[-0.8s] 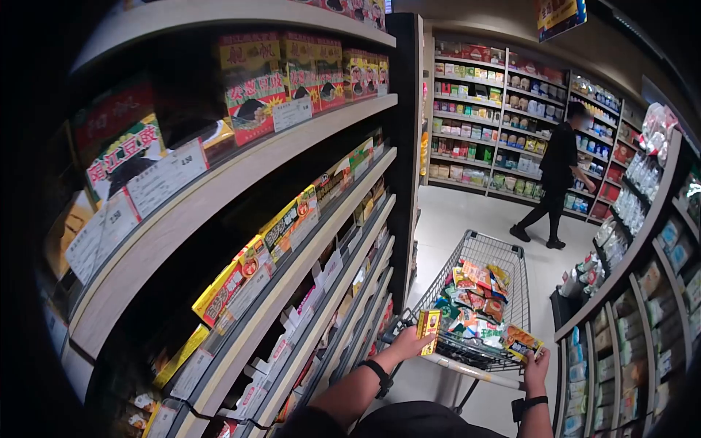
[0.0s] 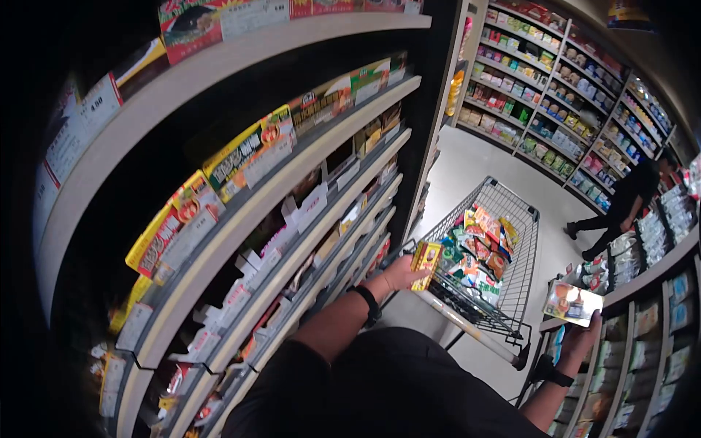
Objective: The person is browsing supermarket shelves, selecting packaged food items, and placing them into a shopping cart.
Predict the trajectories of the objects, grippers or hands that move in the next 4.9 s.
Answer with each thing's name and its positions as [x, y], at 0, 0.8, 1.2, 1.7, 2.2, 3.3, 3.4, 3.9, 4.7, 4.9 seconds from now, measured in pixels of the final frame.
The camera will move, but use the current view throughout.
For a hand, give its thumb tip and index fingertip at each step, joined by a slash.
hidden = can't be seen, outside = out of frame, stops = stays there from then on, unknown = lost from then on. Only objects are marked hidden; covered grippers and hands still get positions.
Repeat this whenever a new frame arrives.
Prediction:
yellow and blue curry box: [573, 304] [421, 275] [361, 287] [271, 323] [257, 321] [300, 306] [298, 306] [373, 268] [329, 294] [299, 309]
small yellow and maroon spice box: [424, 265] [361, 275] [307, 301] [240, 355] [235, 360] [261, 343] [259, 347] [320, 359] [273, 426] [255, 436]
left hand: [428, 273]/[430, 269] [396, 306]/[384, 257] [353, 322]/[339, 283] [284, 360]/[248, 332] [278, 362]/[274, 330] [297, 338]/[270, 304] [292, 338]/[260, 310] [346, 349]/[311, 329] [282, 428]/[265, 398] outside/[248, 410]
right hand: [599, 313]/[593, 302] [425, 224]/[415, 219] [360, 232]/[349, 225] [279, 325]/[269, 281] [290, 346]/[280, 312] [344, 325]/[325, 283] [345, 328]/[325, 290] [416, 278]/[400, 259] [364, 308]/[347, 284] [334, 323]/[317, 295]

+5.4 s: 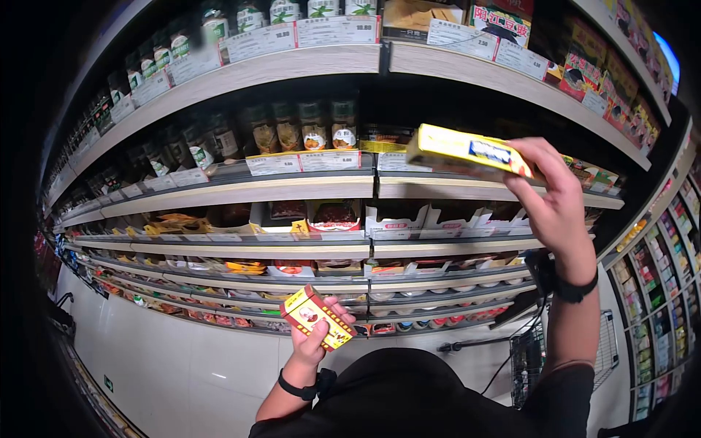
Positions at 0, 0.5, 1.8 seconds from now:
yellow and blue curry box: [469, 154] [401, 128] [402, 142]
small yellow and maroon spice box: [317, 318] [273, 331] [282, 328]
left hand: [323, 324]/[331, 298] [276, 333]/[282, 310] [284, 328]/[288, 307]
right hand: [514, 179]/[510, 148] [437, 132]/[422, 106] [431, 144]/[428, 126]

